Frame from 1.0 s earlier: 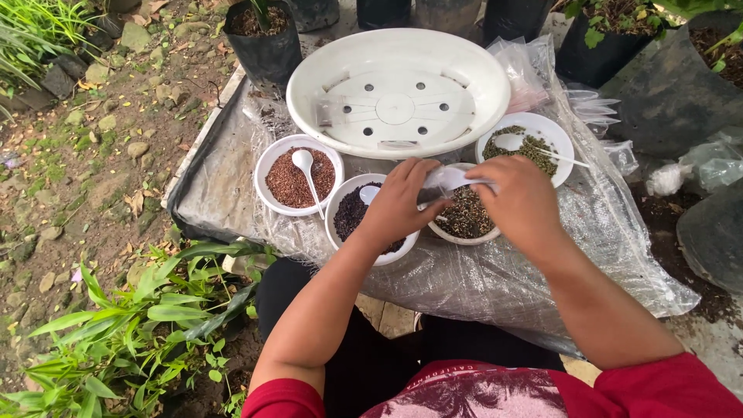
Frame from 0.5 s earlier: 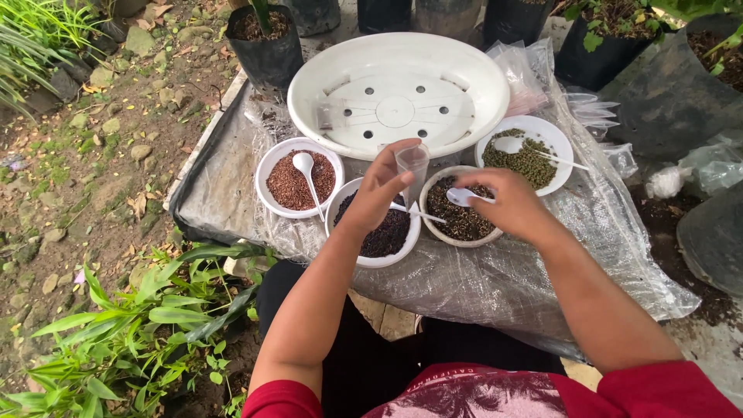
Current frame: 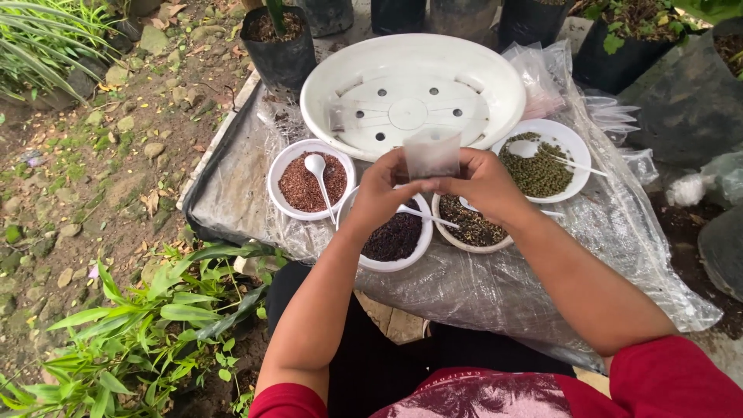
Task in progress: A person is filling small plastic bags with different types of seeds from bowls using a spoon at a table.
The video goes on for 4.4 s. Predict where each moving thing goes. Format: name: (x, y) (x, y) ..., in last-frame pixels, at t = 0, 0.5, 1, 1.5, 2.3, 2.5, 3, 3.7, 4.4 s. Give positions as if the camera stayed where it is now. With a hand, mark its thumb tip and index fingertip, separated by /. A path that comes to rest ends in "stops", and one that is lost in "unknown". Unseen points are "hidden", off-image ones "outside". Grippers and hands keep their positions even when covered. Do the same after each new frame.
small clear plastic bag with seeds: (432, 156) (426, 142) (426, 121) (483, 99) stops
empty clear plastic bag: hidden hidden hidden hidden hidden hidden (549, 66) (551, 37) (454, 161)
left hand: (433, 189)/(421, 155) (415, 171)/(410, 149) (392, 150)/(387, 129) (386, 150)/(384, 131) (389, 151)/(391, 134) (390, 152)/(392, 134) (391, 154)/(393, 137) (395, 155)/(399, 135) (460, 204)/(453, 151)
right hand: (424, 185)/(427, 169) (422, 176)/(425, 159) (439, 123)/(440, 118) (497, 94)/(503, 81) (541, 75)/(537, 89) (531, 85)/(530, 86) (527, 94)/(530, 88) (571, 57)/(565, 56) (449, 174)/(456, 115)

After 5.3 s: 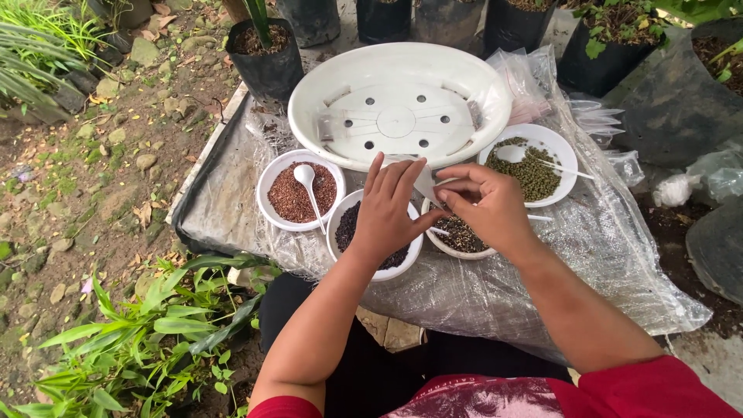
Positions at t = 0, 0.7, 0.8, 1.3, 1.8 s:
right hand: (440, 196)/(437, 176) (438, 198)/(436, 173) (438, 194)/(439, 172) (444, 172)/(444, 163) (437, 179)/(440, 166)

